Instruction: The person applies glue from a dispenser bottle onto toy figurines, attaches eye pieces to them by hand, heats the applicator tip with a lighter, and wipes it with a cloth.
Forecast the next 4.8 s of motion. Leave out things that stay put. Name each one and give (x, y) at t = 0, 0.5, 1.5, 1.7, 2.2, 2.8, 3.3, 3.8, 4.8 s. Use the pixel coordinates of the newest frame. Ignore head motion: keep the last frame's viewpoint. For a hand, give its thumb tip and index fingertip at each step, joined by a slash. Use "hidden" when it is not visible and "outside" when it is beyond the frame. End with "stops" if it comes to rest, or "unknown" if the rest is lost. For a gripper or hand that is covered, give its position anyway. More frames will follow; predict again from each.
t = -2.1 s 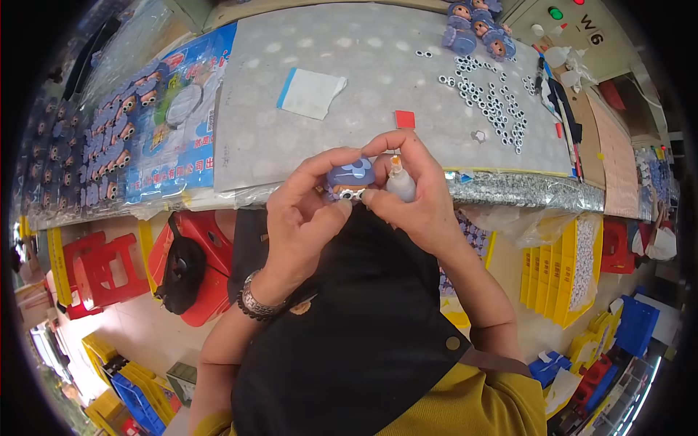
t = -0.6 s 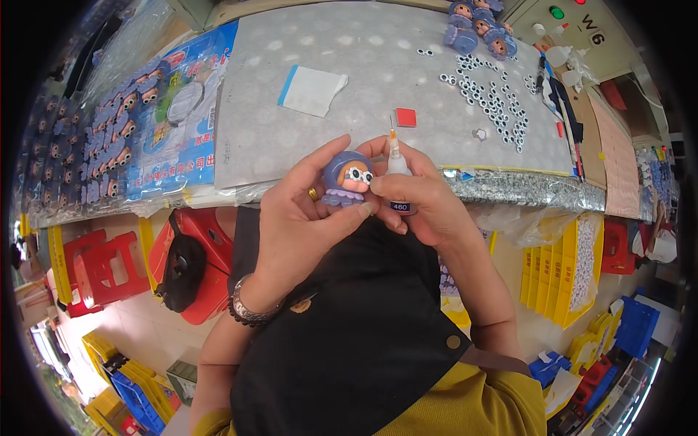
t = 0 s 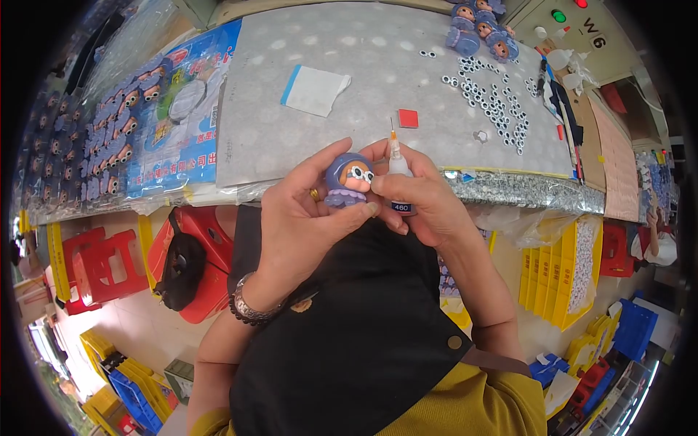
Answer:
purple hooded toy figurine: (348, 181) (353, 182) (110, 185) (112, 181) hidden hidden hidden (118, 181) (118, 181)
purple hooded toy figurine: (464, 41) (464, 41) (464, 41) (464, 41) (464, 41) (472, 43) (391, 27) (296, 122) (329, 154)
small white glue bottle: (400, 180) (398, 176) (405, 131) (405, 125) (421, 123) (448, 121) (440, 125) (391, 135) (405, 193)
left hand: (369, 207)/(347, 143) (363, 206)/(344, 139) (115, 187)/(104, 169) (115, 186)/(107, 168) (162, 89)/(160, 63) (471, 55)/(470, 36) (397, 7)/(399, 16) (266, 117)/(323, 111) (321, 159)/(324, 122)
right hand: (374, 181)/(362, 167) (374, 177)/(365, 158) (380, 121)/(375, 107) (381, 120)/(375, 106) (388, 123)/(381, 107) (418, 122)/(413, 108) (410, 130)/(410, 102) (370, 153)/(382, 107) (381, 219)/(414, 196)

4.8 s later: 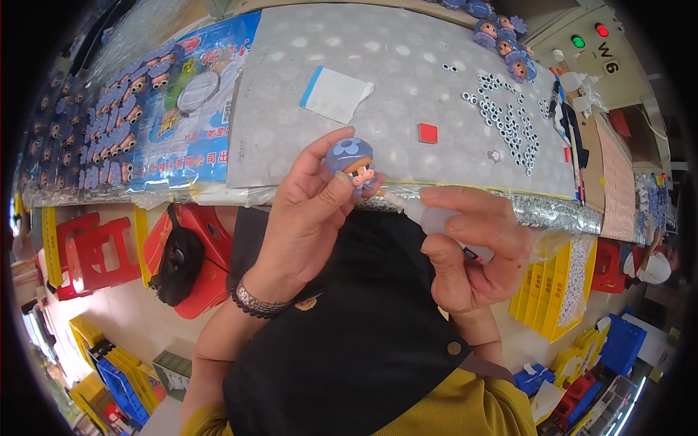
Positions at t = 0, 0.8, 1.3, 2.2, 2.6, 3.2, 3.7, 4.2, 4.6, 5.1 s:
purple hooded toy figurine: (354, 167) (357, 170) (359, 171) (358, 174) (359, 176) (369, 184) stops
left hand: (351, 174)/(349, 132) (358, 182)/(350, 135) (358, 182)/(352, 136) (357, 182)/(352, 139) (357, 185)/(353, 141) (361, 185)/(371, 160) (365, 184)/(371, 159) (359, 182)/(373, 163) unknown
right hand: (414, 244)/(449, 226) (406, 235)/(425, 227) (402, 234)/(428, 223) (417, 234)/(452, 220) (408, 231)/(443, 220) (415, 239)/(455, 223) (411, 232)/(443, 220) (419, 235)/(460, 222) unknown

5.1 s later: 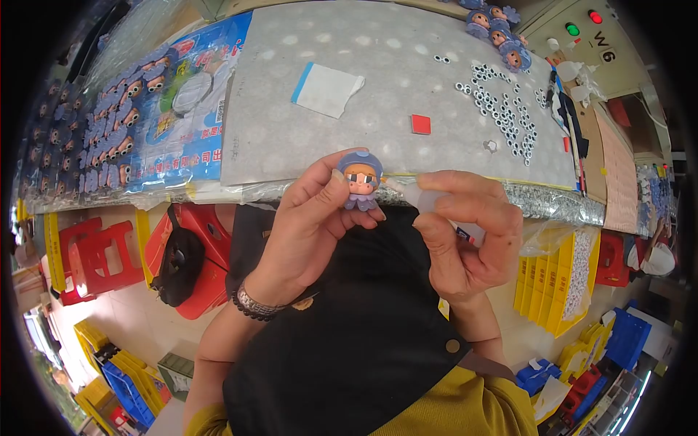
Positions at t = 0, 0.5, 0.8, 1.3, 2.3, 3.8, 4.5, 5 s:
purple hooded toy figurine: (360, 180) (359, 182) (360, 185) (358, 185) (328, 141) (300, 110) (299, 111) (291, 114)
small white glue bottle: (433, 203) (526, 126) (497, 82) (480, 83) (484, 127) (473, 125) (474, 125) (510, 129)
left hand: (342, 171)/(362, 156) (341, 169)/(363, 159) (342, 172)/(364, 160) (338, 171)/(362, 160) (307, 127)/(332, 116) (274, 100)/(306, 87) (275, 98)/(305, 87) (269, 104)/(295, 88)
right hand: (410, 219)/(445, 203) (516, 128)/(524, 112) (480, 89)/(492, 78) (469, 85)/(477, 76) (472, 130)/(485, 116) (460, 129)/(475, 109) (460, 130)/(478, 110) (496, 130)/(515, 116)

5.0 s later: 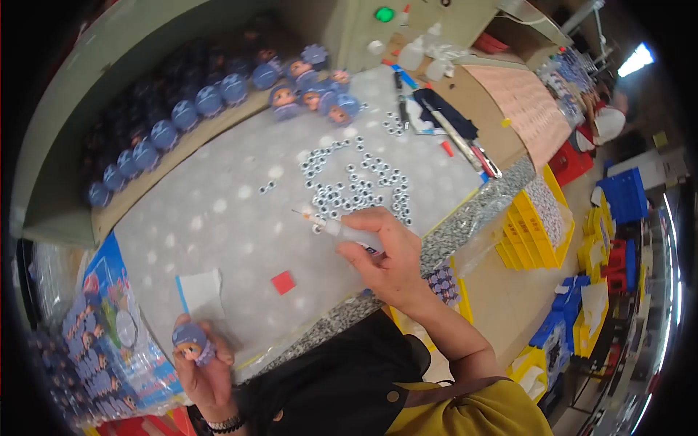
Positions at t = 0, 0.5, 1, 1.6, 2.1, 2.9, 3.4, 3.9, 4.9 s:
small white glue bottle: (356, 235) (503, 175) (495, 151) (490, 149) (491, 156) (493, 134) (472, 112) (472, 115) (472, 105)
left hand: (176, 355)/(181, 314) (183, 359)/(182, 326) (185, 355)/(181, 321) (185, 358)/(182, 334) (190, 360)/(187, 340) (187, 367)/(181, 335) (188, 366)/(180, 327) (186, 357)/(181, 329) (172, 348)/(172, 312)
right hand: (344, 245)/(353, 220) (494, 172)/(505, 167) (488, 154)/(500, 149) (484, 152)/(494, 145) (486, 158)/(496, 150) (486, 138)/(495, 130) (465, 115)/(470, 106) (467, 121)/(471, 110) (470, 111)/(475, 98)

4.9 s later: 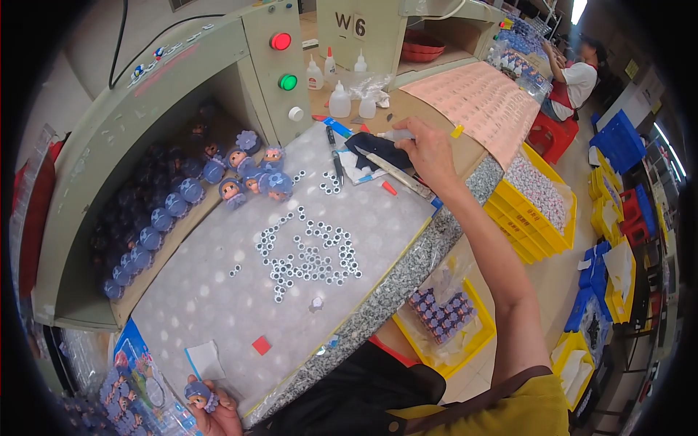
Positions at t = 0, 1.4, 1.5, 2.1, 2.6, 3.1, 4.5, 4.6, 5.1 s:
small white glue bottle: (400, 135) (405, 136) (402, 139) (397, 147) (411, 142) (407, 136) (430, 166) (433, 165) (446, 156)
right hand: (401, 141)/(401, 127) (404, 144)/(405, 129) (400, 144)/(399, 131) (402, 152)/(394, 147) (404, 146)/(404, 138) (398, 139)/(400, 135) (427, 172)/(425, 159) (430, 171)/(429, 158) (435, 161)/(439, 148)

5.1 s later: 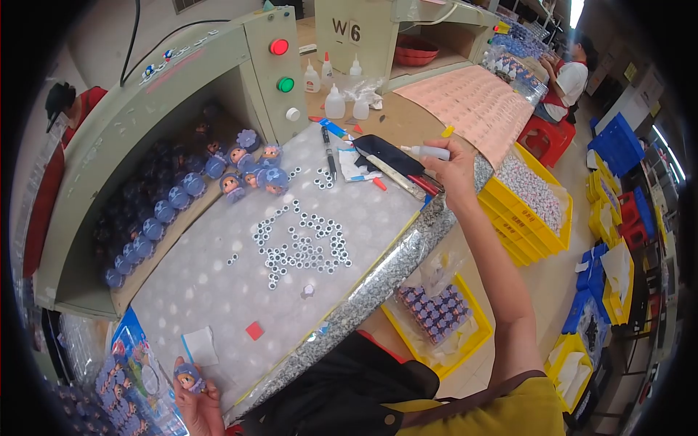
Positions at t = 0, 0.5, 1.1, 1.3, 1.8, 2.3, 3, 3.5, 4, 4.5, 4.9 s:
small white glue bottle: (433, 153) (434, 153) (421, 142) (418, 136) (416, 137) (416, 139) (414, 141) (416, 142) (421, 140) (427, 135) (429, 119)
dark navy cloth: (386, 154) (386, 154) (386, 154) (386, 154) (389, 155) (390, 139) (389, 138) (390, 142) (377, 136) (361, 136) (361, 136)
left hand: (183, 387)/(175, 361) (190, 374)/(164, 357) (317, 172)/(312, 174) (350, 136)/(348, 132) (362, 136)/(356, 137) (374, 124)/(371, 127) (377, 122)/(379, 123) (381, 130)/(374, 131) (366, 127)/(363, 130) (339, 132)/(331, 134) (217, 241)/(208, 268)
right hand: (422, 157)/(426, 145) (422, 155)/(428, 147) (415, 149)/(415, 137) (411, 144)/(410, 131) (411, 145)/(407, 130) (413, 148)/(409, 134) (412, 148)/(408, 134) (412, 148)/(408, 134) (418, 147)/(414, 135) (421, 140)/(421, 129) (422, 126)/(424, 111)

